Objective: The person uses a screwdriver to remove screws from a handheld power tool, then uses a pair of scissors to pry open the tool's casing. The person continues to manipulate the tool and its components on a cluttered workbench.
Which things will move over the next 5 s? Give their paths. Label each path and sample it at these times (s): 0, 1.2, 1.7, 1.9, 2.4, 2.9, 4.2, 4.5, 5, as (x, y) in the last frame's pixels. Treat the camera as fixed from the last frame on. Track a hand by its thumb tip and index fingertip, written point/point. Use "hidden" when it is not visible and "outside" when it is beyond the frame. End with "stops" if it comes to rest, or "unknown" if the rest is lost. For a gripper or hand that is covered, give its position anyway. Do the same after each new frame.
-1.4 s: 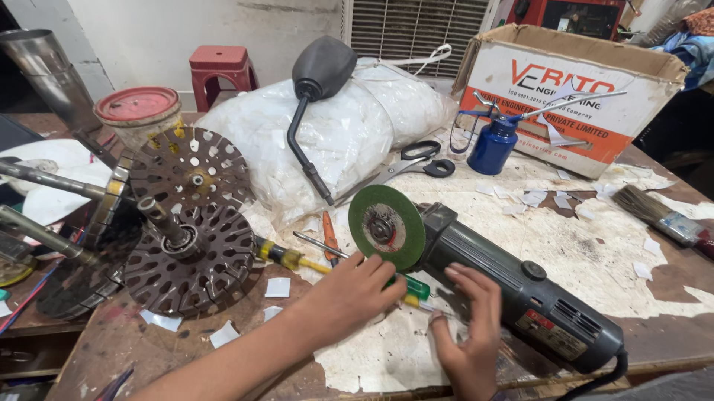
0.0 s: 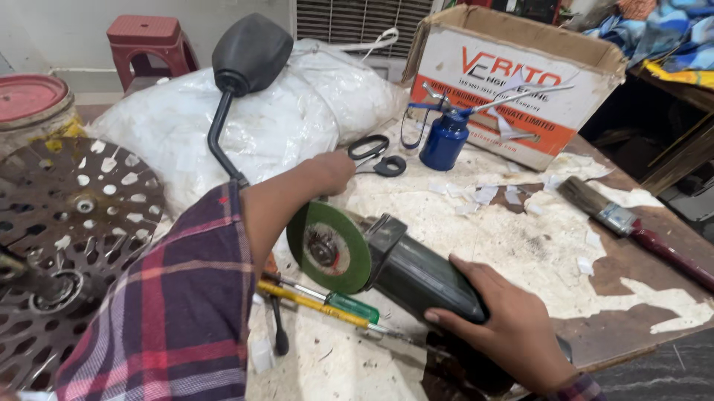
angle grinder with green disc: (422, 278) (415, 290) (415, 291) (416, 290) (416, 288) (420, 286) (421, 280) (417, 283) (404, 268)
large black-handled scissors: (346, 167) (541, 161) (529, 170) (543, 173) (554, 164) (558, 159) (523, 145) (526, 161) (495, 166)
left hand: (338, 187)/(339, 183) (596, 148)/(575, 160) (587, 138)/(566, 179) (604, 143)/(570, 185) (617, 139)/(576, 185) (624, 132)/(575, 179) (567, 120)/(550, 95) (521, 202)/(519, 160) (510, 60)/(530, 50)
right hand: (428, 314)/(453, 256) (498, 255)/(490, 232) (465, 265)/(469, 242) (467, 265)/(467, 242) (468, 260)/(470, 241) (472, 255)/(472, 242) (472, 245)/(461, 242) (475, 242)/(467, 236) (466, 247)/(458, 247)

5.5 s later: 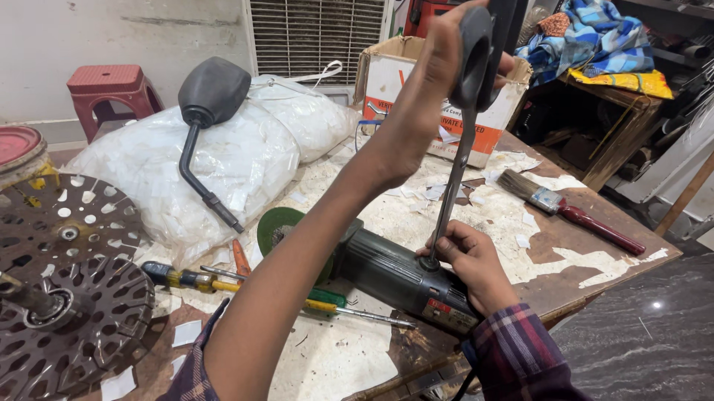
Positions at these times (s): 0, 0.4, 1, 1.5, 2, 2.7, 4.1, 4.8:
large black-handled scissors: (462, 156) (477, 156) (471, 152) (469, 151) (479, 154) (476, 148) (487, 147) (493, 153)
left hand: (436, 56)/(485, 9) (505, 60)/(532, 36) (538, 65)/(524, 68) (532, 75)/(543, 22) (565, 65)/(550, 31) (541, 60)/(537, 47) (569, 66)/(568, 44) (578, 63)/(585, 31)

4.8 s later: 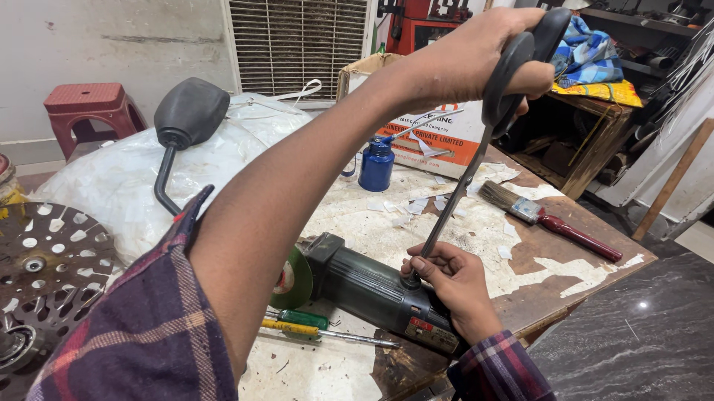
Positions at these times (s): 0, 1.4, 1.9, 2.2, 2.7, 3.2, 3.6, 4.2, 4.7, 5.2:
large black-handled scissors: (472, 169) (447, 166) (451, 172) (451, 166) (456, 161) (449, 149) (441, 152) (438, 155) (458, 158) (453, 153)
left hand: (548, 81)/(555, 50) (507, 89)/(527, 33) (503, 71)/(525, 44) (469, 81)/(467, 69) (437, 123)/(442, 112) (467, 132)/(452, 107) (458, 123)/(462, 143) (447, 145)/(449, 155) (464, 142)/(472, 164) (462, 144)/(454, 157)

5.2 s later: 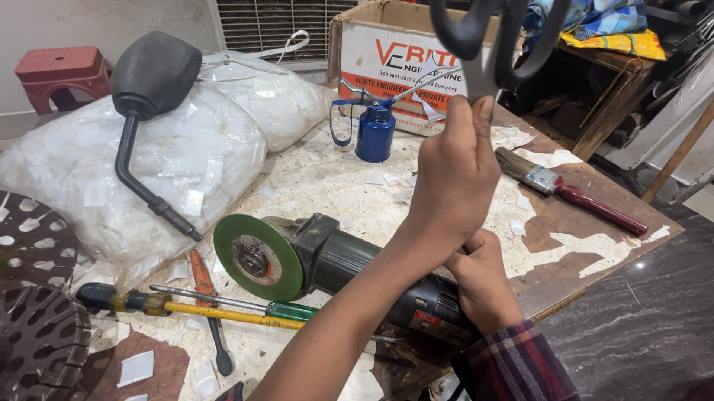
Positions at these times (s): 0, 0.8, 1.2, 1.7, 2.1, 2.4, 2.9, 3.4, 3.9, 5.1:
angle grinder with green disc: (368, 278) (361, 275) (353, 269) (349, 268) (350, 268) (350, 266) (361, 273) (362, 280) (359, 276) (373, 257)
large black-handled scissors: (477, 117) (479, 113) (493, 113) (448, 104) (468, 109) (466, 107) (492, 130) (462, 119) (462, 128) (404, 186)
left hand: (492, 104)/(478, 122) (493, 115)/(488, 132) (507, 115)/(498, 131) (461, 106)/(458, 125) (478, 108)/(482, 124) (472, 109)/(485, 117) (487, 98)/(503, 150) (473, 105)/(479, 136) (479, 127)/(447, 97) (426, 183)/(404, 171)
right hand: (430, 247)/(426, 236) (434, 256)/(428, 242) (435, 252)/(432, 236) (428, 254)/(430, 244) (431, 252)/(428, 239) (425, 249)/(422, 232) (420, 245)/(429, 238) (417, 249)/(418, 239) (411, 259)/(413, 234) (429, 268)/(412, 259)

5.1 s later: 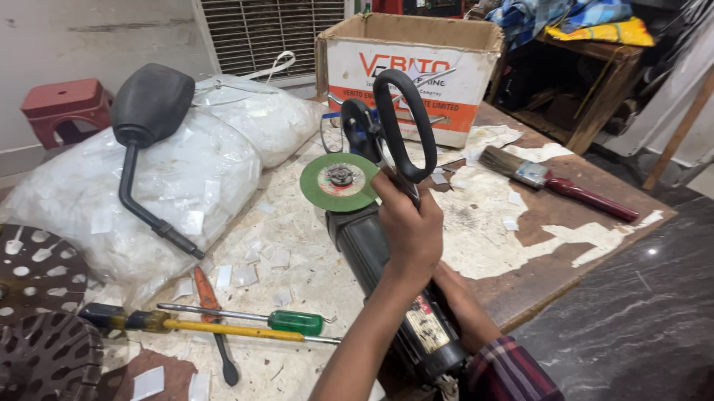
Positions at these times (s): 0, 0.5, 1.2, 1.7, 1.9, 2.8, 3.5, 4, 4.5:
angle grinder with green disc: (377, 258) (396, 265) (391, 257) (392, 252) (390, 252) (393, 252) (393, 248) stops
large black-handled scissors: (399, 184) (275, 193) (326, 302) (276, 302) (272, 304) (330, 299) (334, 276) (334, 271) (285, 249)
long yellow screwdriver with black handle: (223, 329) (223, 329) (223, 329) (223, 329) (223, 329) (223, 329) (229, 302) (225, 313) (207, 324)
left hand: (421, 179)/(399, 170) (288, 152)/(290, 153) (351, 301)/(332, 288) (275, 315)/(280, 288) (273, 315)/(276, 292) (340, 302)/(342, 263) (363, 260)/(359, 243) (369, 256)/(363, 237) (320, 241)/(312, 226)
right hand: (433, 265)/(416, 258) (418, 299)/(427, 268) (392, 325)/(446, 292) (394, 318)/(444, 295) (392, 319)/(447, 295) (401, 318)/(445, 289) (405, 311)/(447, 286) (401, 313)/(445, 276) (400, 313)/(444, 276)

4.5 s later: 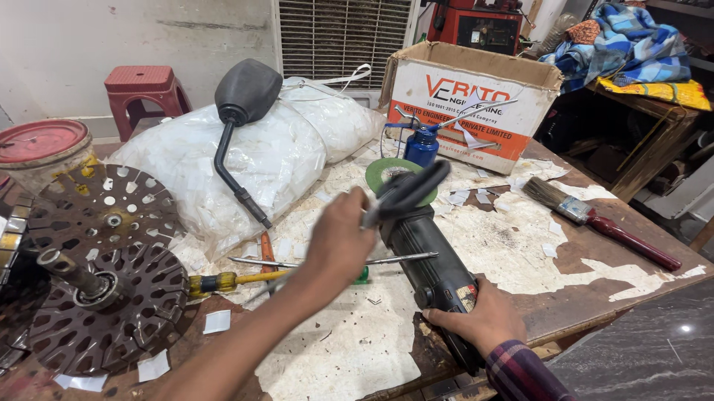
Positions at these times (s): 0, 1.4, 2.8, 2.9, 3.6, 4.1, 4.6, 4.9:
angle grinder with green disc: (426, 254) (422, 253) (408, 259) (409, 259) (402, 265) stops
large black-handled scissors: (348, 228) (271, 236) stops
long yellow screwdriver with black handle: (284, 274) (292, 320) stops
left hand: (369, 233)/(364, 219) (324, 215)/(319, 192) (391, 254)/(428, 234) (390, 257)/(426, 234) (363, 255)/(409, 232) (363, 258)/(410, 232) stops
right hand: (430, 317)/(474, 293) (428, 316)/(472, 300) (416, 325)/(458, 272) (417, 327)/(459, 268) (410, 353)/(452, 265) (391, 366)/(450, 260) (399, 338)/(454, 265) (415, 320)/(457, 287)

